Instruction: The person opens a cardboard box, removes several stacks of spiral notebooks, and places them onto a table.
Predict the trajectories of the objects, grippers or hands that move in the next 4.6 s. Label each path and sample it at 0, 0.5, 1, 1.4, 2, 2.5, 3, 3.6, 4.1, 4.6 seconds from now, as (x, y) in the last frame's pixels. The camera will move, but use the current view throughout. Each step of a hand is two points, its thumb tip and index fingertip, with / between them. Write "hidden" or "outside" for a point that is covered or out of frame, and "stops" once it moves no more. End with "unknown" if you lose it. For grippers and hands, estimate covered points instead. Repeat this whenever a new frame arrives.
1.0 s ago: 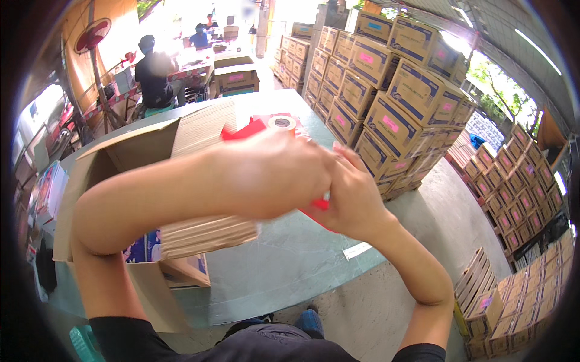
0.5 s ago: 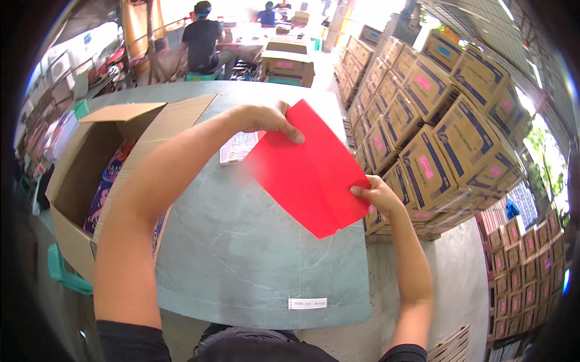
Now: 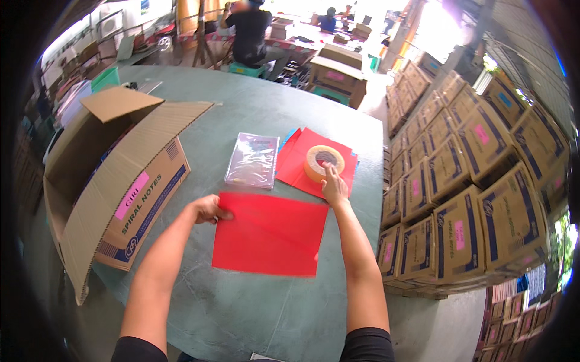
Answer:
red sheet of paper: (270, 233) (309, 156) (313, 161) (313, 161) (313, 161) hidden hidden hidden hidden hidden
roll of packing tape: (324, 163) (370, 144) (323, 157) (324, 158) (324, 158) hidden hidden hidden hidden hidden
open cardboard box of spiral notebooks: (122, 181) (122, 181) (122, 181) (122, 181) (122, 181) (122, 181) (122, 181) (122, 181) (121, 186) (122, 201)
left hand: (231, 216)/(234, 212) (293, 173)/(294, 169) (282, 205)/(282, 200) (243, 291)/(244, 280) (155, 316)/(150, 299) (91, 301)/(92, 296) (68, 261)/(70, 257) (63, 213)/(65, 205) (83, 211)/(92, 179) (86, 221)/(95, 206)
right hand: (323, 178)/(325, 167) (366, 164)/(374, 151) (320, 175)/(324, 162) (312, 206)/(335, 197) (207, 279)/(234, 267) (83, 273)/(83, 266) (71, 189)/(74, 177) (31, 180)/(27, 168) (99, 237)/(123, 269) (105, 296)/(110, 300)

